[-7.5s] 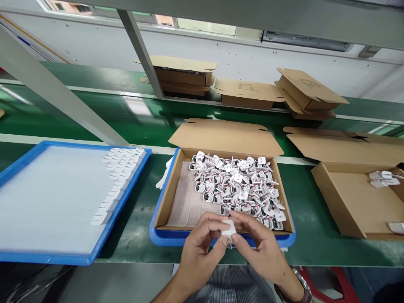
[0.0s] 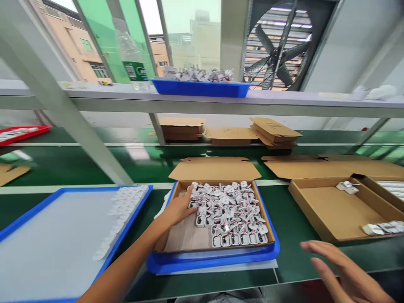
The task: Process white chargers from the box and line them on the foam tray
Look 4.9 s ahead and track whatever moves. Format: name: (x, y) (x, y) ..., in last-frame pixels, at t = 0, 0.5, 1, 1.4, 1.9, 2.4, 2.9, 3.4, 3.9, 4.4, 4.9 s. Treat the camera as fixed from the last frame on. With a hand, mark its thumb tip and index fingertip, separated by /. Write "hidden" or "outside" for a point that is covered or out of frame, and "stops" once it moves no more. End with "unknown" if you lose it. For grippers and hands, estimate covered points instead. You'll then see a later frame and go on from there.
left hand: (192, 208)/(192, 186) (211, 237)/(214, 220) (217, 235)/(221, 225) (215, 231)/(220, 226) (215, 235)/(221, 218) (217, 234)/(222, 225) (216, 235)/(220, 225) (218, 243)/(224, 227) (215, 247)/(224, 229) (215, 244)/(223, 231) (217, 241)/(222, 224)
right hand: (307, 260)/(302, 247) (234, 238)/(231, 219) (227, 236)/(224, 223) (226, 245)/(220, 230) (229, 241)/(223, 232) (226, 245)/(220, 233) (224, 243)/(220, 240) (227, 241)/(221, 223) (226, 246)/(221, 225) (225, 243)/(219, 226) (225, 239)/(223, 224)

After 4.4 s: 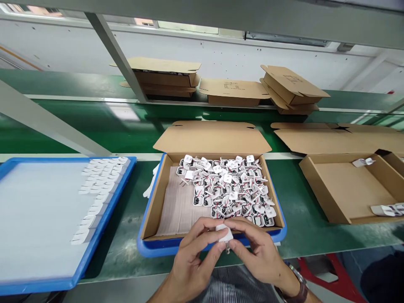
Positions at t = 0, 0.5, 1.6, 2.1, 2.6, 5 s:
white charger: (225, 234) (227, 232) (221, 234) (225, 233) (225, 233) (77, 239)
left hand: (219, 242)/(231, 232) (221, 242)/(228, 219) (216, 234)/(224, 224) (219, 242)/(232, 229) (219, 241)/(230, 234) (170, 207)/(179, 187)
right hand: (231, 240)/(224, 222) (231, 235)/(228, 214) stops

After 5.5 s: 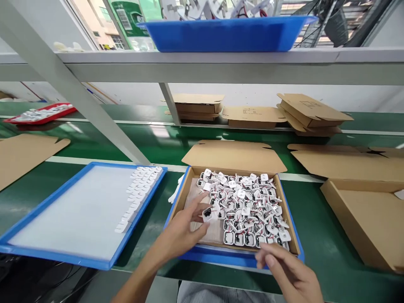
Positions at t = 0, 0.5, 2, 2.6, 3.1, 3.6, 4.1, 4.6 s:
white charger: (209, 214) (231, 254) (230, 241) (234, 248) (235, 250) (228, 245) (216, 243) (163, 233)
left hand: (208, 222)/(209, 193) (232, 274)/(237, 245) (225, 252)/(230, 229) (226, 257)/(235, 237) (229, 257)/(236, 245) (224, 243)/(231, 236) (215, 255)/(221, 230) (163, 242)/(167, 220)
right hand: (266, 257)/(258, 246) (247, 261)/(243, 233) (240, 257)/(230, 245) (236, 255)/(234, 235) (239, 258)/(234, 238) (240, 251)/(235, 230) (240, 253)/(235, 232) (228, 255)/(223, 234)

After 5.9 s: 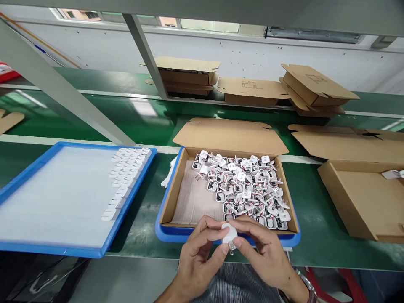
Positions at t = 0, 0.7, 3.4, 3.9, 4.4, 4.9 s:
white charger: (230, 235) (233, 230) (100, 229) stops
white charger: (205, 171) (205, 171) hidden (201, 171) (198, 194) (254, 234)
left hand: (224, 245)/(230, 235) (227, 239)/(235, 229) (198, 188)/(202, 180) (197, 178)/(201, 175) (197, 201)/(201, 178) (230, 234)/(243, 217)

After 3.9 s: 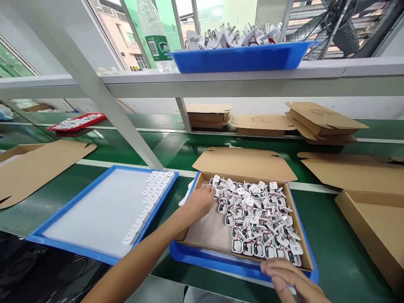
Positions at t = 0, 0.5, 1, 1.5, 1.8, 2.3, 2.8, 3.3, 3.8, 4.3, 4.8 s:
white charger: (213, 193) (210, 214) (252, 247) (243, 246) (241, 244) (239, 243) (241, 242) stops
left hand: (210, 199)/(213, 197) (208, 221)/(213, 200) (236, 253)/(247, 236) (243, 255)/(249, 242) (241, 249)/(247, 242) (238, 249)/(245, 241) (240, 255)/(246, 241) (241, 262)/(249, 246) (237, 259)/(246, 247) (235, 261)/(244, 247) (235, 260)/(245, 252)

